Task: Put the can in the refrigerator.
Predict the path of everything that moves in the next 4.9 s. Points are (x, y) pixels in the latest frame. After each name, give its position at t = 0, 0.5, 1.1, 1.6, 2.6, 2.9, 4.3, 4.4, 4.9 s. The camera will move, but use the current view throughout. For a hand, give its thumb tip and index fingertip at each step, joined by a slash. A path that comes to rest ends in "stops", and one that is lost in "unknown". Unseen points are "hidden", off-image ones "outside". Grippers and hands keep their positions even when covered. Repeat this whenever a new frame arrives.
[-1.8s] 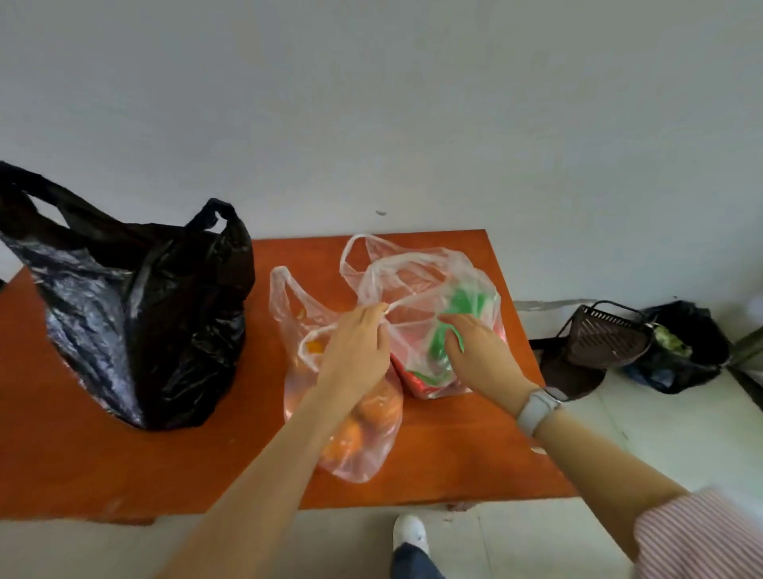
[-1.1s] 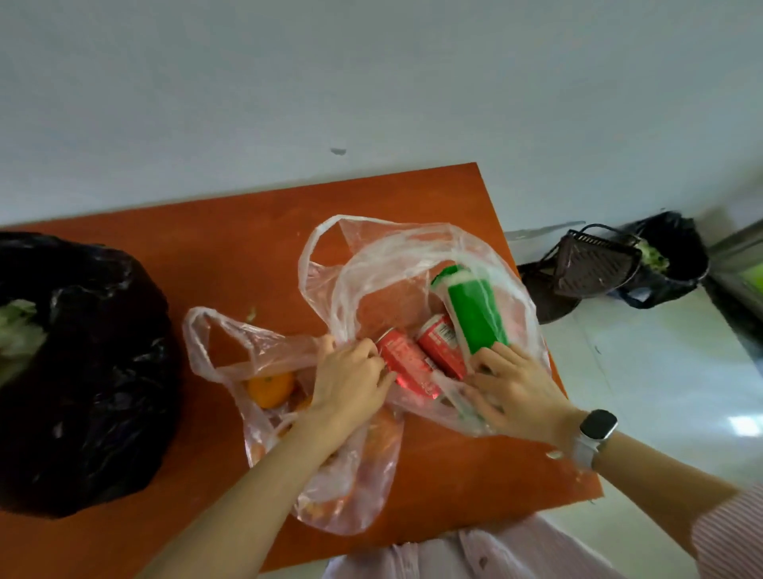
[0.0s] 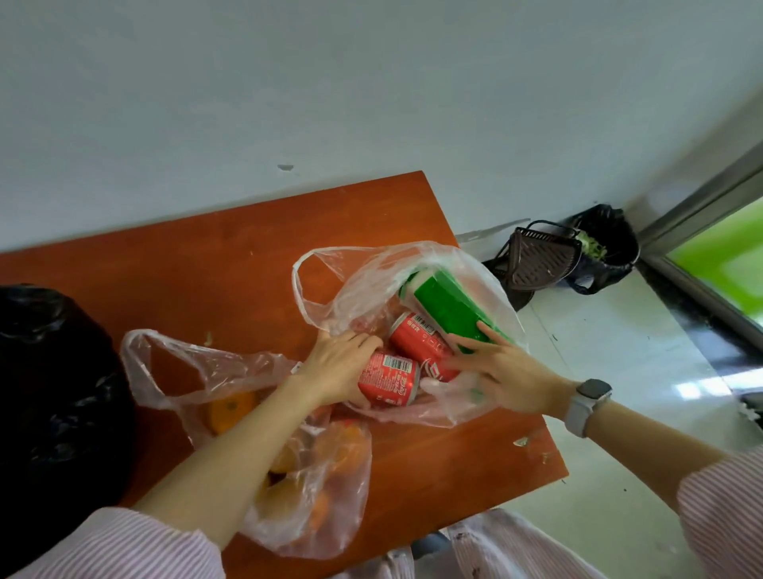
red cola can: (389, 380) (344, 320) (347, 313) (326, 312) (538, 501) outside hidden hidden hidden
red cola can: (423, 345) (423, 345) (404, 339) (384, 350) outside outside hidden hidden hidden
clear plastic bag with red print: (411, 328) (387, 321) stops
left hand: (374, 405)/(381, 342) (362, 360)/(335, 299) (364, 346)/(333, 295) (353, 348)/(329, 309) outside/(522, 463) outside unknown
right hand: (468, 368)/(432, 361) (419, 365)/(410, 319) (404, 362)/(418, 311) (386, 371)/(403, 313) outside/(631, 521) outside unknown

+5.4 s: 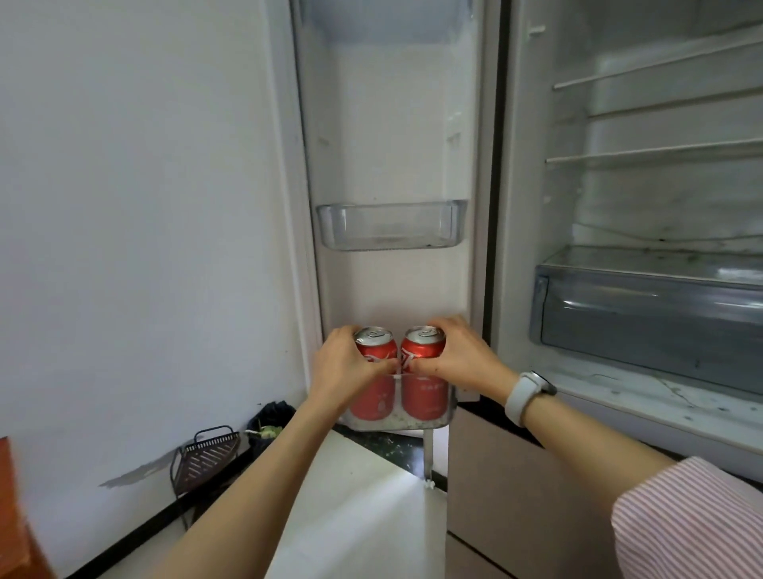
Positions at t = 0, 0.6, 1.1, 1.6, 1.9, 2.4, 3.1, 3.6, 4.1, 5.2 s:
left hand: (399, 363)/(380, 349) (378, 359)/(357, 329) (158, 548)/(151, 520) outside outside outside outside outside outside outside
right hand: (406, 366)/(416, 343) (416, 352)/(421, 315) (220, 535)/(222, 510) outside outside outside outside (7, 481)/outside outside outside

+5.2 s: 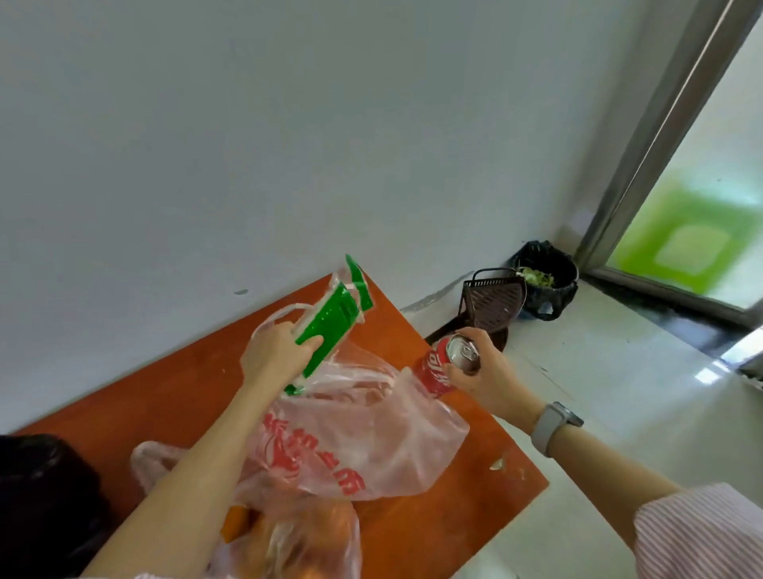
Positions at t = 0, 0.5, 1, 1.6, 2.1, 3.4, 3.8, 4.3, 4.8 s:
red cola can: (447, 364) (747, 491) hidden hidden hidden hidden hidden hidden hidden
green and white food packet: (328, 325) (588, 391) hidden hidden hidden hidden hidden hidden hidden
left hand: (321, 330)/(303, 331) (599, 431)/(581, 421) unknown
right hand: (443, 364)/(455, 332) outside unknown

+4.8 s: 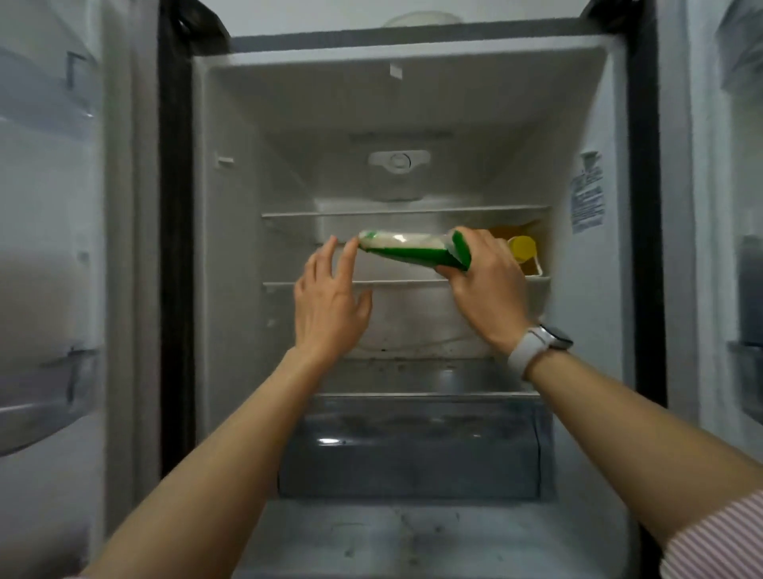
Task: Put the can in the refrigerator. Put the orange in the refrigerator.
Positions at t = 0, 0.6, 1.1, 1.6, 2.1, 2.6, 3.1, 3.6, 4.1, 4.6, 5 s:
green and white food packet: (414, 248) (392, 268) (378, 274) (385, 273) stops
left hand: (366, 288)/(353, 234) (341, 279)/(339, 297) (338, 280)/(337, 294) (330, 281)/(332, 273) outside unknown
right hand: (438, 265)/(449, 237) (383, 273)/(392, 249) (368, 276)/(372, 271) (385, 278)/(382, 262) outside/(361, 574) unknown

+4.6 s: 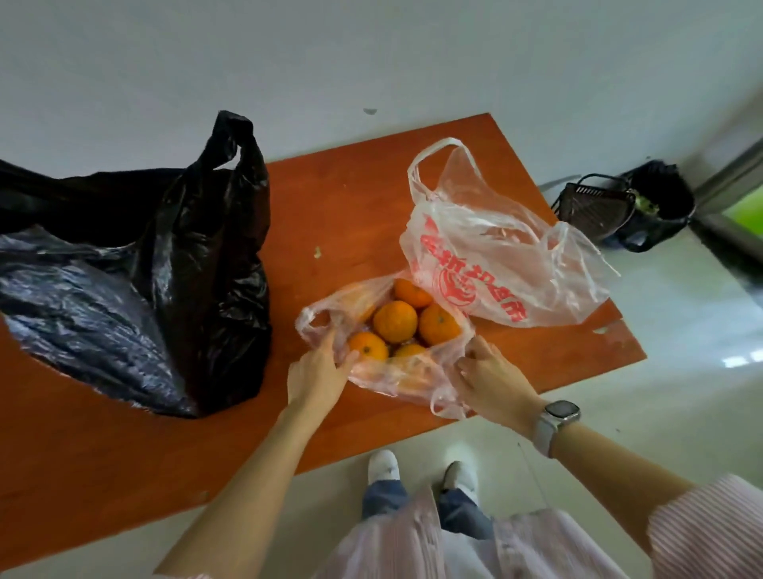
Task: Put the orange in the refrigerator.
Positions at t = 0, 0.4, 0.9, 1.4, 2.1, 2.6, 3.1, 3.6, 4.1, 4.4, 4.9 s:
orange: (367, 349) (371, 348) (366, 339) (428, 321) outside hidden hidden hidden hidden hidden hidden
orange: (411, 362) (411, 365) (412, 358) (484, 342) hidden hidden hidden hidden hidden hidden hidden
left hand: (355, 349)/(335, 321) (378, 336)/(369, 321) (390, 355)/(365, 316) (452, 310)/(445, 281) unknown
right hand: (449, 368)/(451, 372) (414, 348)/(418, 357) (395, 369)/(417, 329) (452, 358)/(488, 299) unknown

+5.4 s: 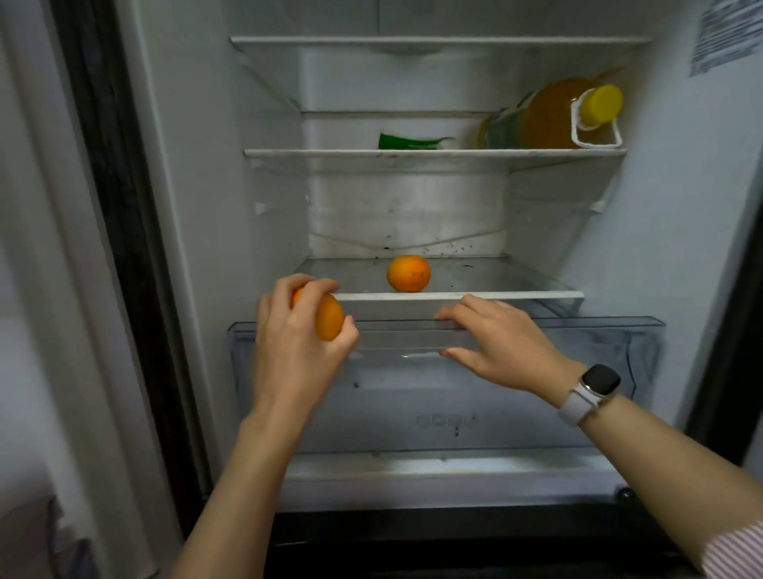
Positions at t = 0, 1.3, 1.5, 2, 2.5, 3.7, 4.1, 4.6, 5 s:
orange: (322, 315) (359, 335) (359, 348) (362, 372) (359, 360) hidden hidden hidden hidden
orange: (409, 273) (414, 269) (418, 303) (420, 369) (425, 354) hidden hidden hidden hidden
left hand: (346, 319)/(335, 285) (370, 358)/(376, 329) (355, 374)/(371, 342) (360, 391)/(376, 358) (356, 353)/(356, 330) unknown
right hand: (439, 349)/(436, 316) (404, 285)/(403, 247) (411, 321)/(398, 276) (418, 383)/(398, 348) (412, 327)/(391, 327) unknown

